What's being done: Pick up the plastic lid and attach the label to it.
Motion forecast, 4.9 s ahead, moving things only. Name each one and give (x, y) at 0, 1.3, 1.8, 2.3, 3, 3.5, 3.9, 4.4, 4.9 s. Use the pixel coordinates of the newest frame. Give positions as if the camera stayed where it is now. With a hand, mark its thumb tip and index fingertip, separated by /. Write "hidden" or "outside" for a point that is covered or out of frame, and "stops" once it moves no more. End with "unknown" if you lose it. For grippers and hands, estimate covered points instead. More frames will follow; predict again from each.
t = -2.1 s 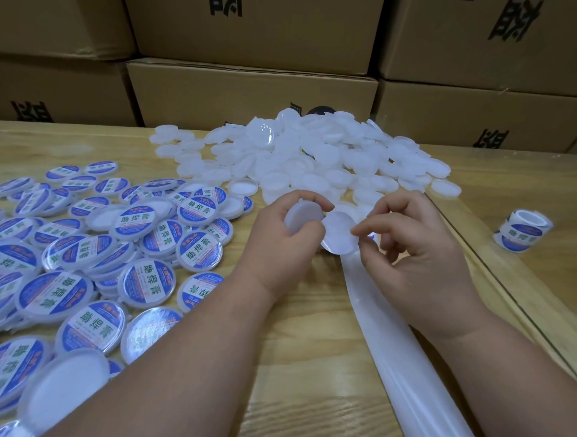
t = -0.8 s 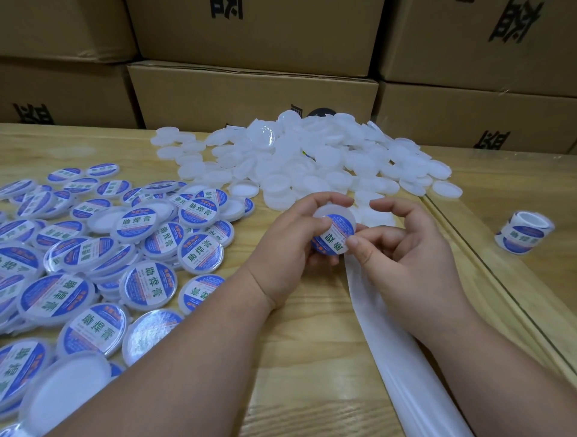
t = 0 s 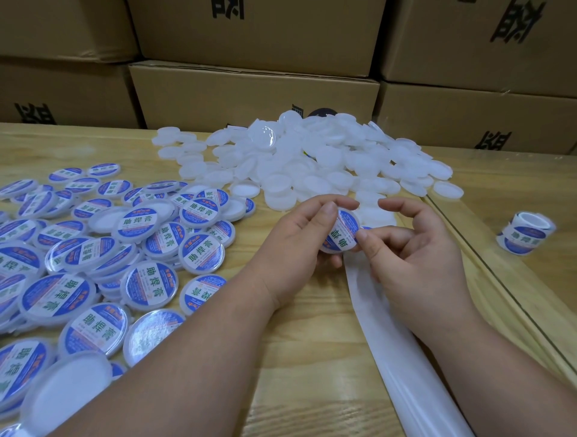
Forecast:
translucent plastic lid: (339, 230) (309, 214) (244, 218) (180, 223) stops
translucent plastic lid: hidden (346, 216) (346, 216) (346, 216) (349, 219) (325, 230) (332, 243) stops
round blue label: (340, 231) (311, 214) (245, 218) (180, 222) stops
left hand: (334, 203)/(359, 208) (296, 185)/(316, 189) (213, 193)/(167, 169) (276, 200)/(262, 156) (342, 228)/(339, 222) (330, 236)/(350, 215) (370, 259)/(364, 239) (357, 246)/(361, 241) (368, 245)/(362, 239)
right hand: (361, 230)/(381, 202) (414, 224)/(409, 211) (378, 230)/(361, 236) (380, 241)/(379, 237) (365, 230)/(369, 222) (374, 249)/(383, 269) (365, 244)/(363, 261) (374, 261)/(357, 253) (369, 254)/(364, 253)

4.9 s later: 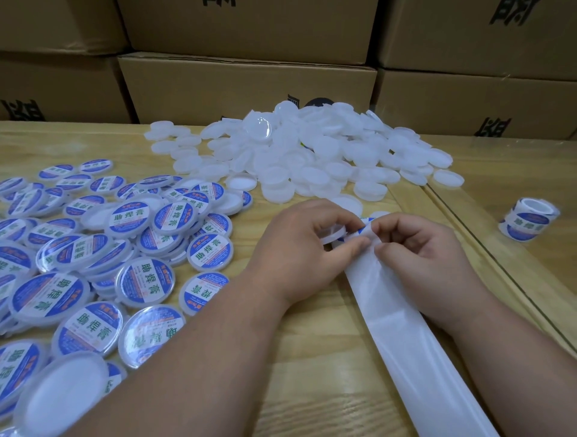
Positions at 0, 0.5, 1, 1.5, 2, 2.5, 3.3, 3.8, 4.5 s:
translucent plastic lid: (333, 234) (308, 213) (290, 208) (298, 213) (314, 230) (311, 216) (330, 223) stops
label roll with backing strip: (353, 234) (347, 233) (342, 255) stops
round blue label: (363, 225) (341, 209) (326, 207) (341, 218) (353, 203) (328, 226) stops
left hand: (369, 235)/(363, 229) (324, 205)/(344, 196) (306, 201)/(322, 195) (319, 206)/(333, 203) (310, 200)/(323, 177) (305, 187)/(333, 189) (336, 221)/(354, 201) (337, 213)/(356, 202) (322, 223)/(357, 198)
right hand: (370, 245)/(365, 243) (381, 252)/(359, 236) (372, 221)/(372, 237) (371, 228)/(365, 208) (363, 225)/(366, 223) (348, 232)/(342, 240) (353, 225)/(348, 234) stops

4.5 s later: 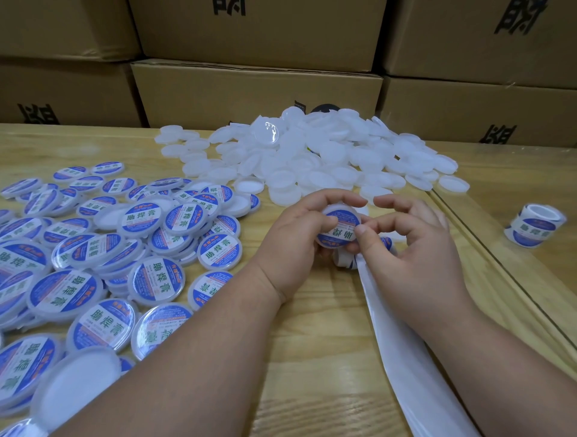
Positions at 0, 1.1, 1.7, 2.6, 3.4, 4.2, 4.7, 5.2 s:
translucent plastic lid: (338, 226) (294, 202) (243, 185) (220, 270) stops
translucent plastic lid: (391, 228) (391, 228) (391, 228) (391, 228) (376, 214) (308, 210) (332, 229) (335, 236)
label roll with backing strip: (352, 258) (352, 258) (352, 258) (352, 258) (352, 258) (365, 250) (370, 250) (368, 243)
round blue label: (339, 228) (295, 202) (243, 185) (220, 269) stops
left hand: (330, 225)/(365, 201) (264, 170)/(302, 182) (276, 180)/(253, 170) (293, 185)/(303, 186) (357, 199)/(360, 220) (321, 208)/(332, 218) (347, 234)/(356, 216) (349, 238)/(361, 225)
right hand: (358, 228)/(355, 237) (411, 208)/(406, 218) (385, 244)/(389, 229) (381, 243)/(390, 243) (365, 229)/(385, 196) (352, 265)/(360, 245) (370, 246)/(358, 234) (376, 240)/(391, 259)

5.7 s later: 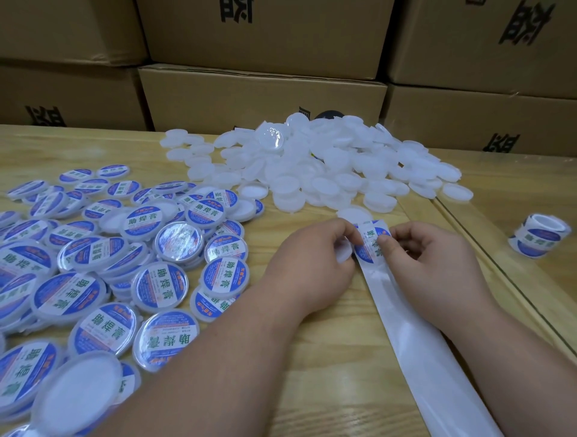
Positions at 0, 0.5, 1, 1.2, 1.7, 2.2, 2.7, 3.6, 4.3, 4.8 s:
translucent plastic lid: (343, 249) (342, 246) (345, 245) (343, 243) (327, 227) (327, 229) (328, 230) (331, 231) (347, 237) (347, 237)
label roll with backing strip: (370, 243) (367, 248) (373, 245) (372, 244) (369, 242) (356, 236) stops
round blue label: (371, 241) (367, 248) (375, 237) (372, 231) (360, 222) (365, 229) (368, 235) (360, 237) (348, 241) (348, 241)
left hand: (345, 248)/(361, 243) (379, 264)/(370, 237) (377, 250)/(375, 237) (364, 240)/(367, 239) (343, 217)/(361, 204) (346, 224)/(363, 218) (346, 229)/(367, 224) (326, 194)/(357, 207) (342, 239)/(370, 220) (345, 236)/(370, 218)
right hand: (380, 238)/(380, 248) (378, 231)/(382, 259) (373, 254)/(371, 253) (382, 259)/(369, 249) (388, 245)/(390, 222) (384, 234)/(386, 220) (385, 235)/(383, 229) (375, 245)/(376, 255) (361, 244)/(359, 258) (364, 246)/(359, 256)

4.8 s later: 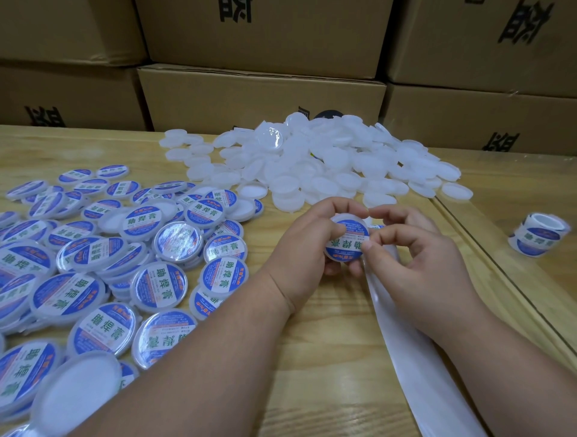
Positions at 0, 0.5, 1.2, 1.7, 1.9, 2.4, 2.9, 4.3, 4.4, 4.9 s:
translucent plastic lid: (346, 237) (343, 234) (330, 226) (287, 198) (273, 193) (219, 207) (237, 238) (248, 208) (244, 205) (250, 221)
round blue label: (347, 241) (345, 236) (331, 225) (285, 197) (272, 191) hidden hidden hidden hidden (250, 220)
left hand: (344, 235)/(369, 217) (339, 251)/(366, 214) (311, 189)/(338, 204) (308, 197)/(303, 188) (265, 178)/(289, 184) (238, 181)/(248, 180) (311, 236)/(313, 202) (318, 227)/(301, 184) (317, 223)/(300, 176) (305, 215)/(310, 205)
right hand: (364, 245)/(359, 256) (361, 241)/(355, 250) (384, 232)/(380, 228) (384, 233)/(379, 229) (388, 236)/(378, 229) (388, 236)/(377, 229) (390, 235)/(379, 228) (387, 240)/(376, 236) (386, 241)/(375, 236) (392, 230)/(391, 234)

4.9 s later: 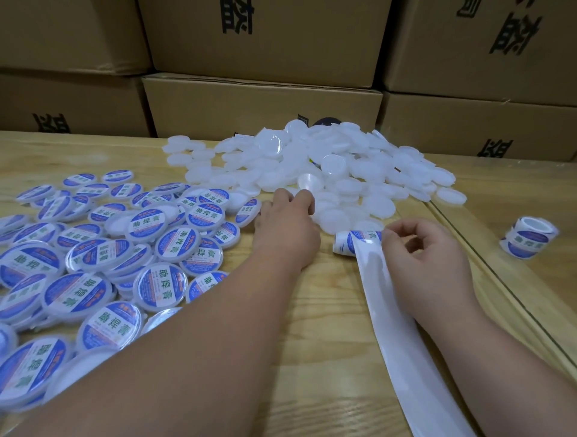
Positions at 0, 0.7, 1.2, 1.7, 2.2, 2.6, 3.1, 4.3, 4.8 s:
translucent plastic lid: hidden (311, 245) (318, 248) (330, 250) (311, 242) (296, 234) (305, 240) (313, 237) (333, 243)
label roll with backing strip: (355, 242) (358, 245) (354, 244) (354, 248) (351, 252) (347, 251) (347, 251) (347, 251) hidden
round blue label: (365, 238) (367, 239) (361, 239) (360, 245) (345, 235) (337, 224) (347, 240) (369, 234) (338, 247)
left hand: (304, 218)/(309, 209) (307, 261)/(295, 223) (299, 243)/(338, 209) (363, 257)/(362, 234) (331, 230)/(347, 218) (316, 217)/(332, 208) (326, 230)/(346, 231) (301, 216)/(330, 205) (316, 220)/(344, 217)
right hand: (387, 232)/(385, 236) (382, 236)/(386, 254) (374, 241)/(372, 244) (367, 256)/(359, 258) (375, 262)/(358, 257) (381, 236)/(382, 220) (366, 240)/(365, 227) (387, 240)/(385, 246) (354, 247)/(349, 262)

